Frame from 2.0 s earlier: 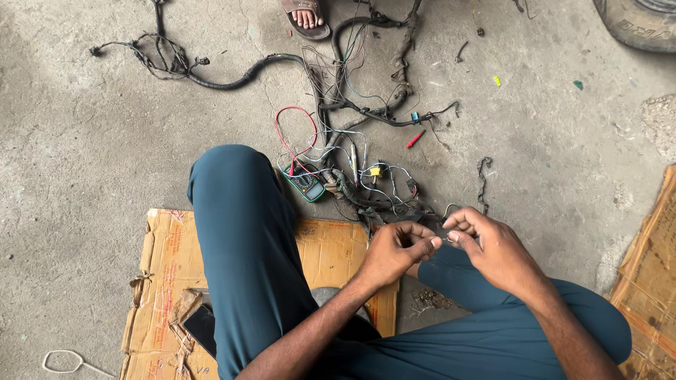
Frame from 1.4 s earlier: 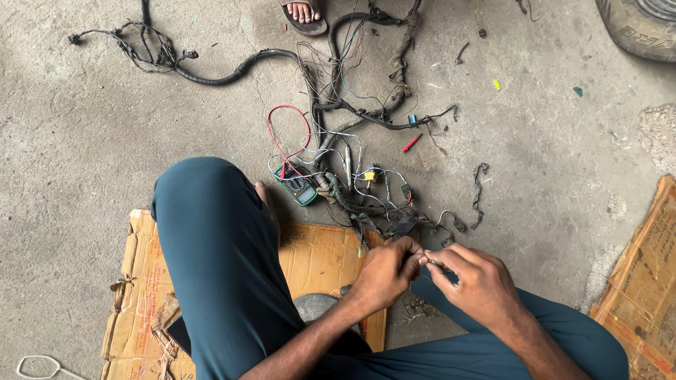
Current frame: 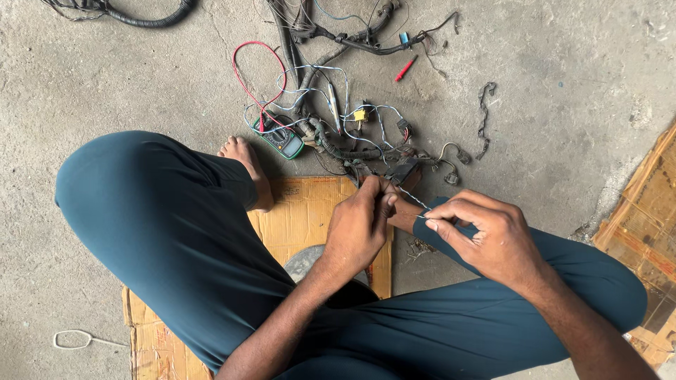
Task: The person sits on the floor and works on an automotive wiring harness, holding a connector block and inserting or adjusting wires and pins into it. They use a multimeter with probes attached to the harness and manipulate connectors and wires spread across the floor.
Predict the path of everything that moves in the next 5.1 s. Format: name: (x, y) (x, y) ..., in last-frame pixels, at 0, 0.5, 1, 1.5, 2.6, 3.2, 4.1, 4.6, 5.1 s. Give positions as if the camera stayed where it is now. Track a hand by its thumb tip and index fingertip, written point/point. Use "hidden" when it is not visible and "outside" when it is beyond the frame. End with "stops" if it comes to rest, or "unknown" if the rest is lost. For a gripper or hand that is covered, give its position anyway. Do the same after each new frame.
blue and white twisted wire: (418, 203) (419, 197) (425, 201) (420, 202) (431, 193) (434, 187) (430, 190) stops
left hand: (395, 198)/(389, 196) (416, 220)/(411, 217) (406, 221)/(410, 208) (403, 228)/(398, 224) (394, 209)/(401, 199) (416, 221)/(420, 219) (416, 223)/(416, 218) stops

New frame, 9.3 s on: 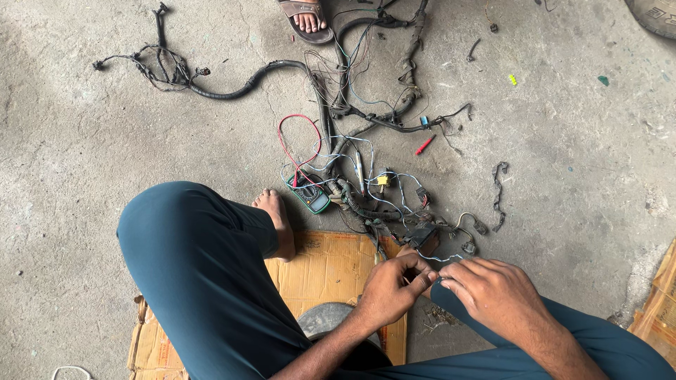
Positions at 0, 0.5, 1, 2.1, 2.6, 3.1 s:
right hand: (448, 289)/(448, 274) (448, 287)/(448, 274) (447, 288)/(446, 274) (444, 287)/(441, 273) (449, 281)/(448, 268) (458, 274)/(459, 263)

